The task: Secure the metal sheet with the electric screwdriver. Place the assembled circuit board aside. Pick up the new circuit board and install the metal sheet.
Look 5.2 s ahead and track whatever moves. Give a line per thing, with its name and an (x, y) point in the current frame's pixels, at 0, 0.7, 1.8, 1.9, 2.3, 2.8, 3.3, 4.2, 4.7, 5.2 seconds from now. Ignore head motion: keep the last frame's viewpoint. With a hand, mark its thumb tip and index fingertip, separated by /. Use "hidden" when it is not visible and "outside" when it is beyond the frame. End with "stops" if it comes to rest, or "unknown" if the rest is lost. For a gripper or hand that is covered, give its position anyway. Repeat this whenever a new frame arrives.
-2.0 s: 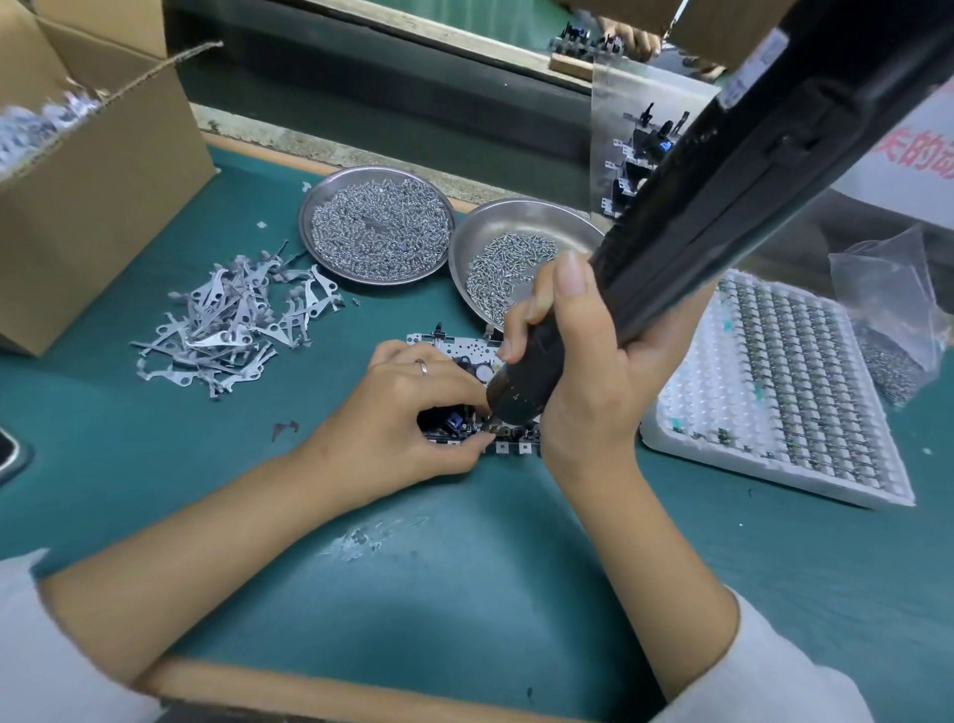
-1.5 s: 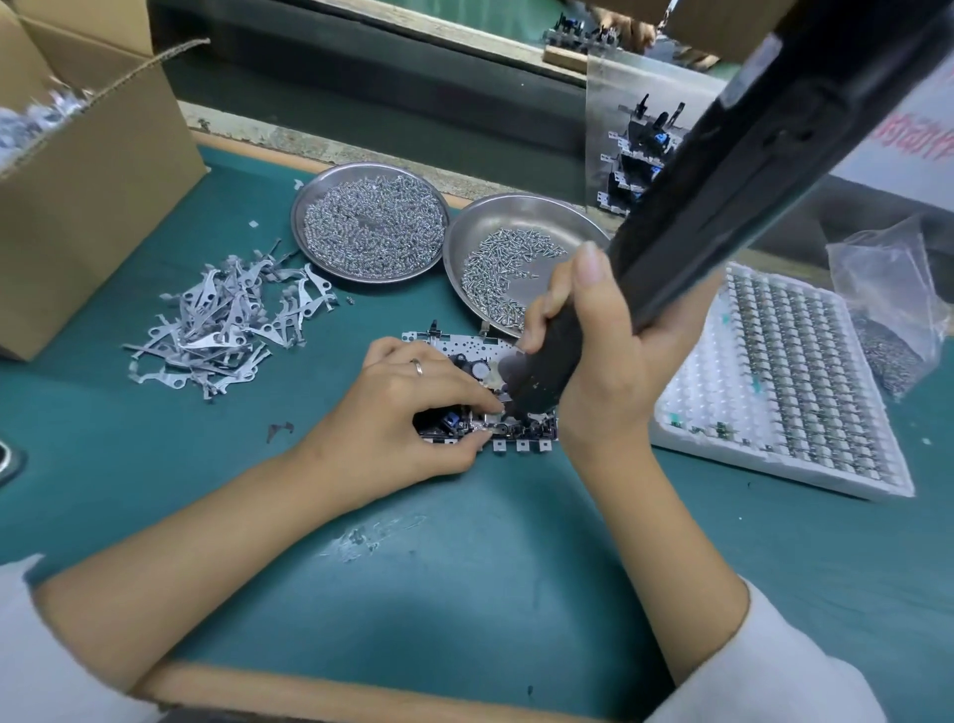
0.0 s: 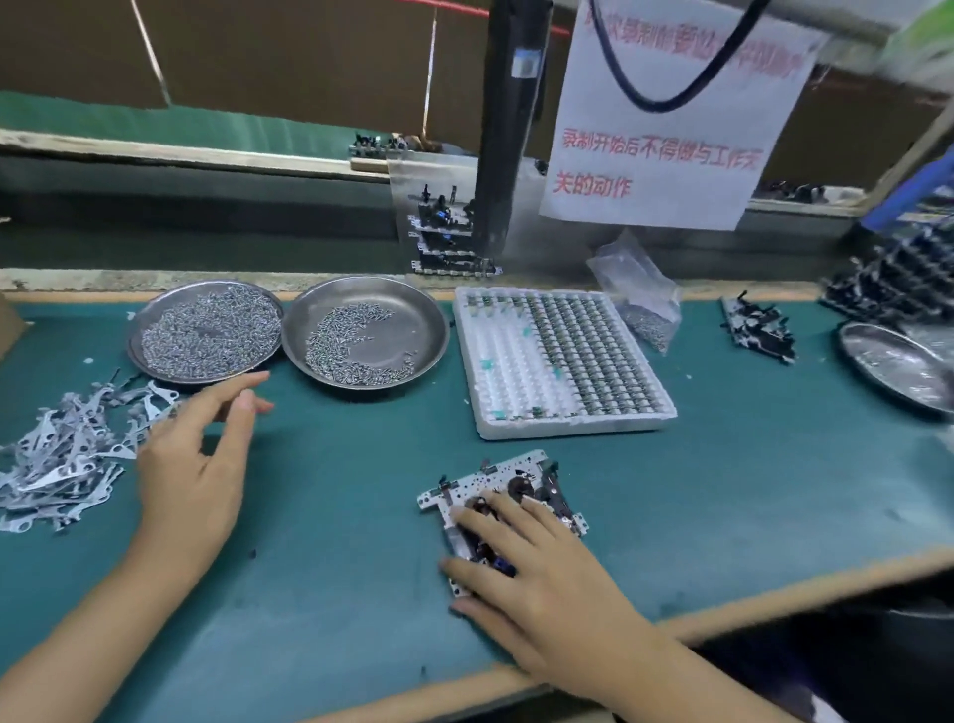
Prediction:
black and silver circuit board mechanism: (502, 525) (787, 452) (787, 452) (787, 452) (787, 452) hidden hidden hidden hidden hidden
black and silver circuit board mechanism: (444, 218) (444, 218) (437, 205) (436, 204) (336, 272) (334, 468) (328, 448) (322, 432) stops
small curved metal sheet: hidden hidden hidden hidden hidden hidden (157, 395) (337, 433) (340, 455) (339, 467)
left hand: (246, 394)/(265, 375) (330, 362)/(337, 347) unknown
right hand: (454, 596)/(452, 566) (474, 448)/(452, 424) (418, 400)/(398, 371) (421, 398)/(401, 365) (421, 383)/(429, 321) (343, 508)/(332, 449) (358, 467)/(342, 427) (371, 434)/(348, 421) (370, 445)/(350, 437) (361, 470)/(346, 448)

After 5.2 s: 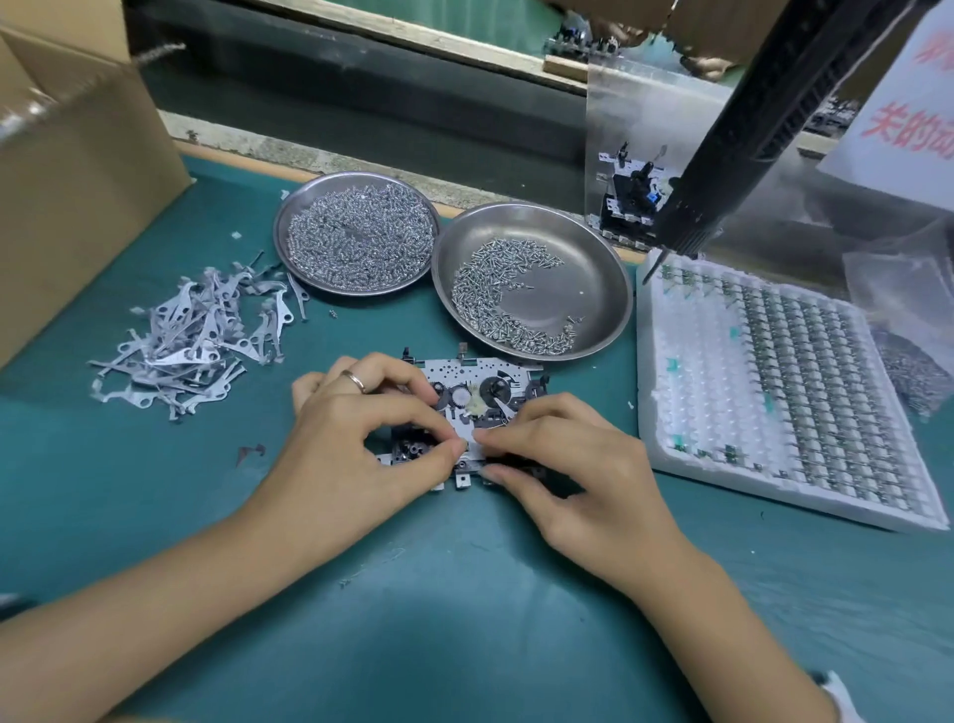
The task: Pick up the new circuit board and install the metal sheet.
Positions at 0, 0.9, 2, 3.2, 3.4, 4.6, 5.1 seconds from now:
left hand: (475, 451)/(471, 449) (443, 344)/(449, 320) (362, 236)/(363, 239) (509, 365)/(501, 331) (521, 371)/(507, 333) (521, 383)/(518, 326) (495, 360)/(504, 343)
right hand: (488, 457)/(478, 426) (547, 402)/(533, 383) (536, 321)/(519, 308) (542, 336)/(549, 305) (519, 357)/(525, 325) (525, 385)/(523, 326) (781, 384)/(753, 369)

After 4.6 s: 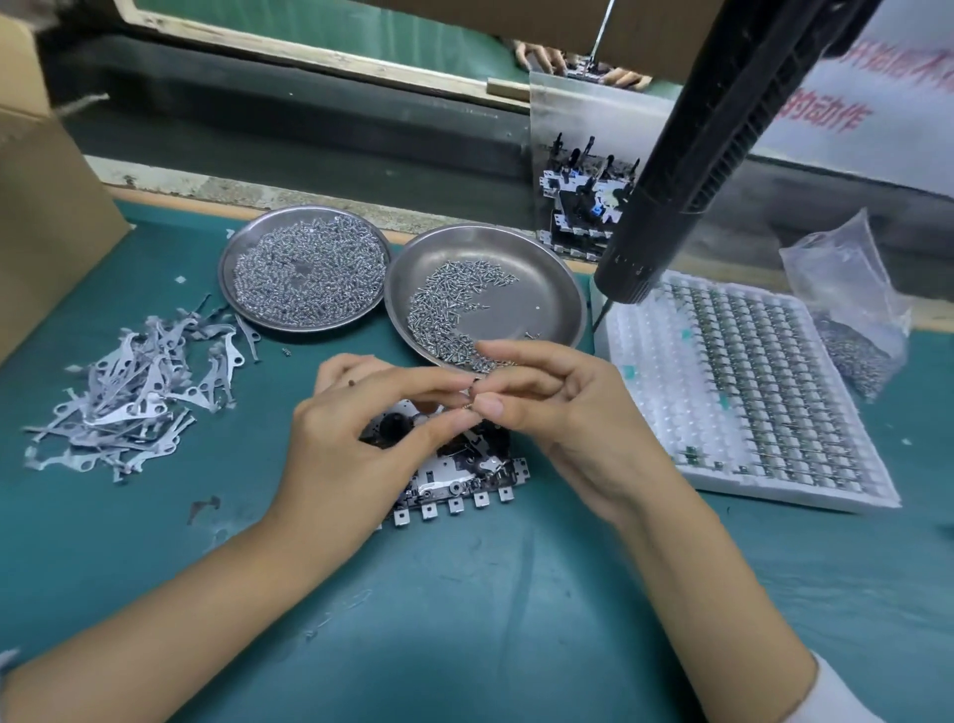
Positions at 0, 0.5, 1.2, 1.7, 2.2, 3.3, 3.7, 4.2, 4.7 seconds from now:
black electric screwdriver: (723, 119) (723, 119) (723, 119) (723, 119) (723, 119) (723, 119) (723, 119) (723, 119) (703, 33)
small green and silver component: hidden hidden (722, 387) (487, 399) (480, 401) (435, 469) (434, 474) (441, 471) (441, 482)
left hand: (475, 409)/(468, 353) (449, 388)/(457, 370) (460, 398)/(463, 368) (479, 406)/(476, 352) (480, 412)/(480, 359) (390, 406)/(415, 395) (427, 467)/(438, 436) (445, 497)/(448, 447) (452, 508)/(453, 477)
right hand: (480, 411)/(474, 352) (733, 382)/(705, 370) (730, 386)/(717, 379) (483, 420)/(495, 371) (481, 413)/(479, 383) (442, 488)/(433, 472) (444, 488)/(429, 478) (458, 484)/(434, 472) (610, 107)/outside

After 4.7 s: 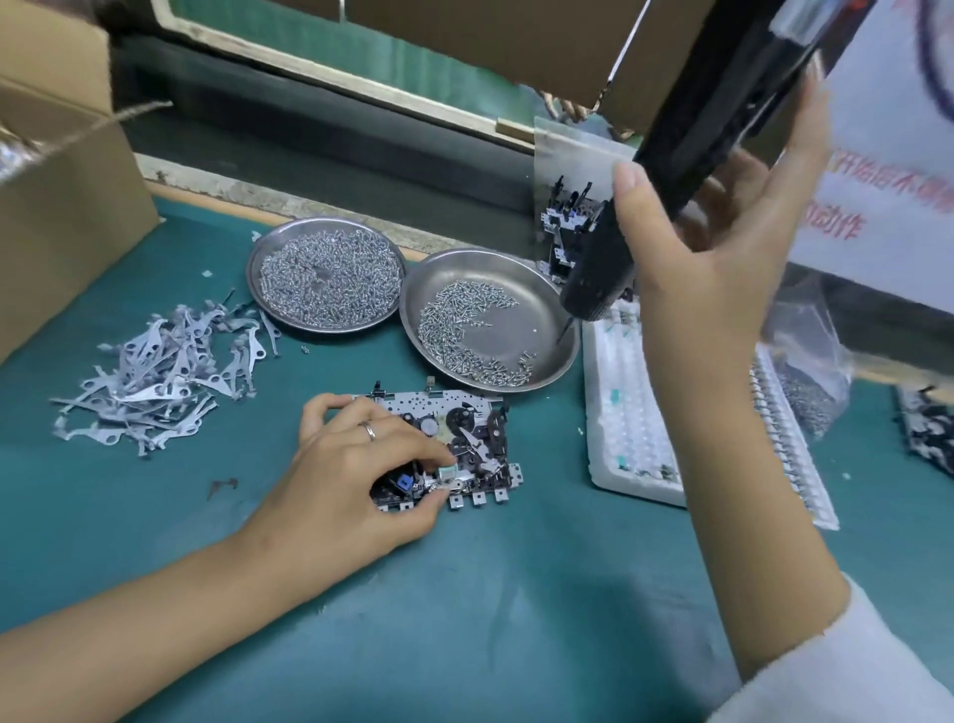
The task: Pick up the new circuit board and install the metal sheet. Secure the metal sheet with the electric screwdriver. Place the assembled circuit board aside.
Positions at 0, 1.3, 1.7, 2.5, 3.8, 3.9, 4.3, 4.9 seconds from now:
black electric screwdriver: (701, 127) (628, 265) (631, 266) (646, 247) (822, 82) stops
black and silver circuit board mechanism: (440, 450) (435, 444) (435, 444) (436, 447) (817, 634) (919, 621) outside outside
black and silver circuit board mechanism: (571, 224) (571, 224) (571, 224) (571, 224) (571, 224) (571, 224) (571, 224) (604, 244)
left hand: (457, 497)/(457, 471) (453, 486)/(446, 464) (452, 484)/(445, 464) (454, 486)/(454, 465) (385, 379)/(405, 354) (391, 378)/(411, 350) (473, 354)/(486, 331) (590, 259)/(593, 219)
right hand: (624, 169)/(780, 87) (509, 299)/(552, 276) (510, 309)/(545, 289) (507, 295)/(554, 272) (760, 656)/(741, 625) (847, 681)/(833, 617) (594, 481)/(576, 444) (513, 416)/(495, 384)

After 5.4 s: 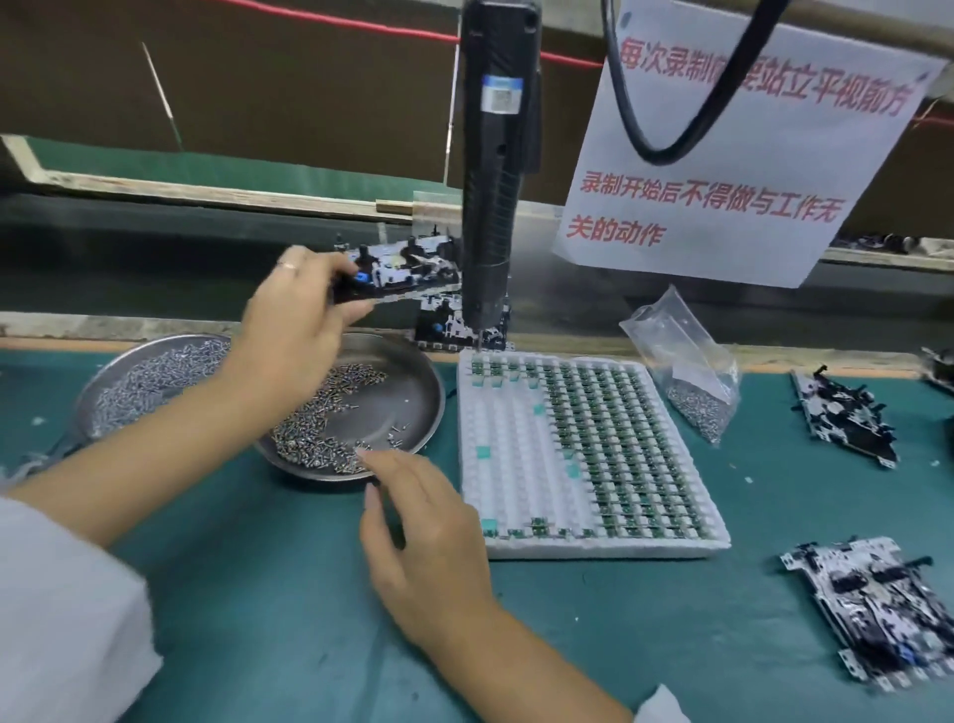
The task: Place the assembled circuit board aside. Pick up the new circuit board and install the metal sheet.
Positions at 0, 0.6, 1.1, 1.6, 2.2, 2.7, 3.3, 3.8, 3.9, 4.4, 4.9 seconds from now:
black and silver circuit board mechanism: (400, 268) (261, 569) (255, 578) (237, 585) stops
small curved metal sheet: hidden hidden hidden (53, 451) (292, 537) (315, 551) (294, 568) (291, 595) stops
left hand: (361, 299)/(351, 264) (189, 658)/(194, 600) (88, 473)/(66, 456) (44, 452)/(57, 420) (243, 552)/(258, 538) (260, 576)/(268, 521) (235, 615)/(247, 573) (250, 607)/(247, 579) (247, 612)/(246, 581) (249, 615)/(234, 609) (243, 617)/(253, 561)
right hand: (375, 485)/(361, 444) (257, 641)/(285, 556) (268, 633)/(283, 584) (270, 612)/(279, 570) (272, 538)/(245, 511) (284, 546)/(262, 530) (281, 571)/(268, 555) (278, 611)/(260, 573) (282, 603)/(275, 579) (299, 590)/(297, 592) (323, 536)/(316, 542)

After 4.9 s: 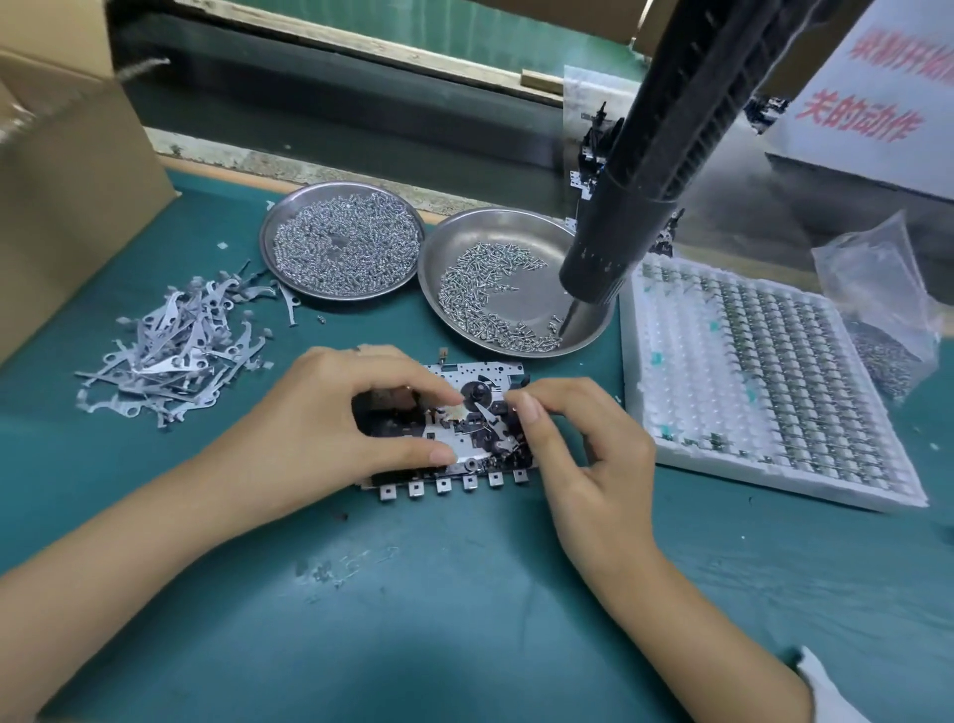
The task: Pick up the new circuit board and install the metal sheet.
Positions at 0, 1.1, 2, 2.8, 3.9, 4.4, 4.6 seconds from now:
left hand: (462, 456)/(467, 408) (356, 244)/(356, 239) (360, 244)/(356, 239) (358, 243)/(360, 241) (359, 235)/(357, 235) (477, 309)/(475, 277) (491, 321)/(493, 287)
right hand: (523, 401)/(510, 406) (540, 330)/(525, 325) (536, 305)/(526, 292) (523, 313)/(522, 309) (522, 312)/(520, 309) (514, 313)/(507, 297) (510, 309)/(500, 304)

